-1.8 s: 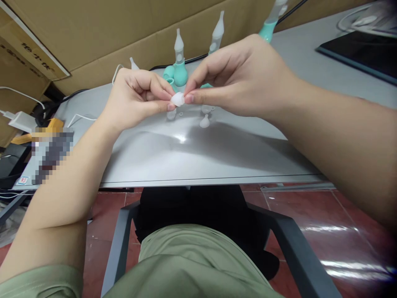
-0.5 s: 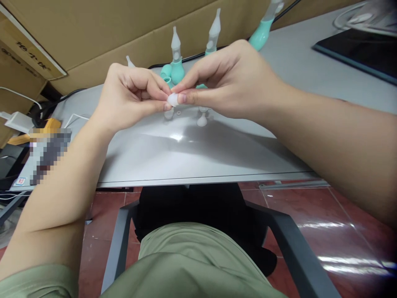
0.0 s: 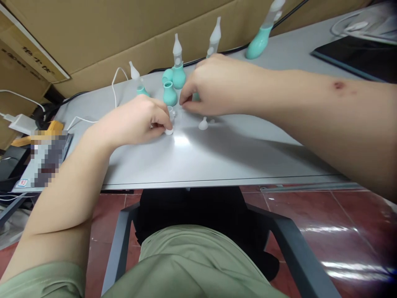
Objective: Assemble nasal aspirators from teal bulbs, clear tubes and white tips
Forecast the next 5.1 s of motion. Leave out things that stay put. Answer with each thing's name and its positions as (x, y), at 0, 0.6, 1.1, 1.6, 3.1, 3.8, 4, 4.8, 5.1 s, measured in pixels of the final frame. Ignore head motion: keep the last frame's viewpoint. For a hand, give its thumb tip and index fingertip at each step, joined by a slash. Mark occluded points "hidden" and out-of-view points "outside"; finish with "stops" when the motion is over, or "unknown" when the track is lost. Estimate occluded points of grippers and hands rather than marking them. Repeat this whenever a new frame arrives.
clear plastic tube: (171, 114) (171, 113) (172, 100) (175, 100) (176, 97) (173, 91) (173, 91) (174, 94) (177, 96)
left hand: (167, 128)/(169, 137) (164, 119)/(175, 113) (183, 97)/(173, 91) (186, 93)/(176, 87) (184, 88)/(182, 79) (192, 97)/(185, 92) (188, 99)/(185, 86) (189, 99)/(180, 65) (186, 112)/(181, 61)
right hand: (189, 101)/(189, 112) (180, 118)/(186, 118) (182, 96)/(177, 100) (180, 95)/(177, 95) (170, 99)/(181, 92) (170, 104)/(177, 89) (179, 100)/(162, 85) (172, 104)/(170, 87) (171, 105)/(173, 96)

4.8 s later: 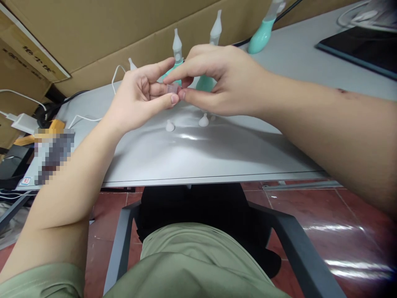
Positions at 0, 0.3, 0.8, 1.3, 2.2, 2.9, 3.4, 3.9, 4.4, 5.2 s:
white silicone tip: (169, 126) (169, 126) (170, 124) (166, 92) (169, 117) stops
clear plastic tube: (174, 90) (177, 93) (189, 68) (196, 59) (190, 74) (190, 71) (190, 66) (182, 80) (180, 91) (178, 95)
teal bulb: hidden (171, 92) (171, 92) (171, 92) (172, 92) (170, 81) (170, 111) (165, 104) (161, 99) (162, 101)
left hand: (189, 95)/(180, 61) (186, 108)/(181, 56) (170, 129)/(171, 127) (180, 98)/(161, 93) (169, 92)/(167, 73) (184, 76)/(164, 69) (193, 102)/(176, 108) (196, 99)/(174, 107) (178, 103)/(174, 102) (174, 105)/(175, 101)
right hand: (173, 100)/(170, 83) (171, 102)/(173, 92) (191, 76)/(195, 61) (190, 64)/(191, 35) (178, 58)/(182, 56) (172, 64)/(187, 53) (179, 62)/(186, 48) (177, 86)/(184, 69) (182, 94)/(184, 87) (177, 103)/(184, 99)

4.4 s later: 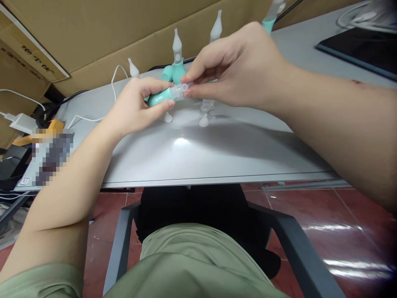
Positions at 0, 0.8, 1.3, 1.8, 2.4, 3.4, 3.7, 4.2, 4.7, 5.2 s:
white silicone tip: (168, 118) (168, 118) (168, 118) (168, 119) (185, 74) (183, 84) (183, 91) (182, 96) (180, 97) (160, 58)
clear plastic tube: (180, 91) (178, 95) (175, 92) (163, 82) (174, 84) (175, 93) (176, 96) (175, 101) (174, 101) (166, 73)
teal bulb: (161, 99) (161, 102) (159, 99) (152, 96) (161, 104) (159, 110) (159, 114) (159, 117) (159, 117) (171, 90)
left hand: (177, 104)/(174, 102) (173, 105)/(175, 102) (184, 100)/(176, 102) (174, 99)/(168, 88) (189, 95)/(176, 99) (196, 100)/(178, 106) (189, 107)/(176, 109) (186, 113)/(168, 119) (182, 111)/(171, 113) (180, 79)/(168, 72)
right hand: (182, 95)/(184, 87) (176, 103)/(183, 99) (171, 98)/(172, 98) (170, 115)/(171, 124) (183, 74)/(191, 67) (177, 92)/(180, 78) (176, 94)/(178, 83) (183, 100)/(177, 93) (177, 101)/(175, 97) (188, 63)/(195, 66)

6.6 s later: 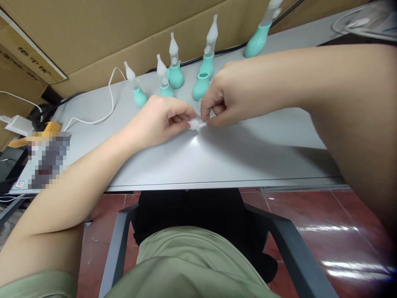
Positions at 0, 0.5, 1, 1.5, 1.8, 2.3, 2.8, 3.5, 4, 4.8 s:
white silicone tip: (195, 124) (175, 92) (177, 91) (174, 89) (174, 89) (176, 92) (177, 89) (178, 97) (176, 104) (172, 97)
left hand: (183, 123)/(192, 124) (175, 96)/(169, 86) (169, 95)/(170, 91) (171, 92)/(171, 87) (170, 90)/(171, 87) (169, 89)/(172, 89) (168, 93)/(171, 87) (178, 97)/(172, 96) (183, 109)/(173, 103) (172, 107)/(166, 93)
right hand: (184, 94)/(192, 87) (182, 80)/(182, 76) (175, 90)/(179, 84) (171, 93)/(175, 84) (179, 87)/(175, 86) (173, 102)/(184, 87) (178, 83)/(181, 90) (172, 100)/(183, 91) (173, 105)/(175, 98) (209, 80)/(210, 83)

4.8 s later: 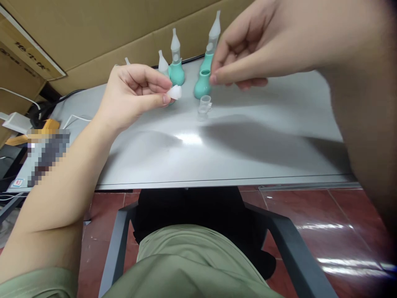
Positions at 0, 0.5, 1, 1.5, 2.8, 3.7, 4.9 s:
white silicone tip: (175, 93) (174, 121) hidden hidden (173, 122) stops
clear plastic tube: (204, 105) (204, 105) (200, 106) (197, 105) (177, 96) (174, 98) (178, 89)
left hand: (175, 103)/(168, 90) (170, 125)/(180, 124) (185, 115)/(200, 97) (192, 109)/(191, 112) (182, 101)/(174, 97) (185, 96)/(171, 97) (187, 84)/(174, 97)
right hand: (211, 78)/(212, 80) (217, 109)/(214, 104) (211, 111)/(205, 111) (212, 105)/(205, 109) (179, 104)/(187, 89) (174, 107)/(183, 92) (177, 99)/(180, 94)

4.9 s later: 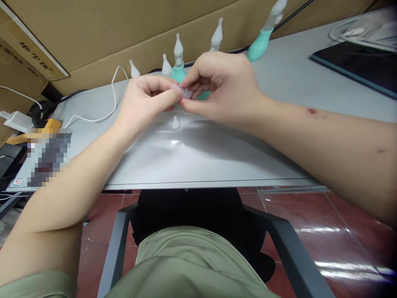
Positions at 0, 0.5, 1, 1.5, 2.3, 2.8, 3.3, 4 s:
clear plastic tube: (184, 93) (186, 93) (226, 20) (208, 65) (189, 72) (188, 73) (184, 81) (182, 91)
teal bulb: (203, 95) (203, 95) (203, 95) (204, 91) (171, 96) (163, 92) (162, 93) (163, 97)
left hand: (190, 87)/(177, 100) (188, 92)/(175, 98) (181, 95)/(172, 92) (173, 106)/(172, 110) (183, 92)/(178, 103) (183, 86)/(178, 93) (180, 87)/(176, 95) (186, 93)/(173, 99)
right hand: (179, 101)/(183, 97) (174, 103)/(179, 89) (215, 38)/(202, 16) (201, 81)/(185, 59) (176, 72)/(180, 58) (175, 81)/(189, 61) (176, 92)/(187, 74) (170, 96)/(185, 88)

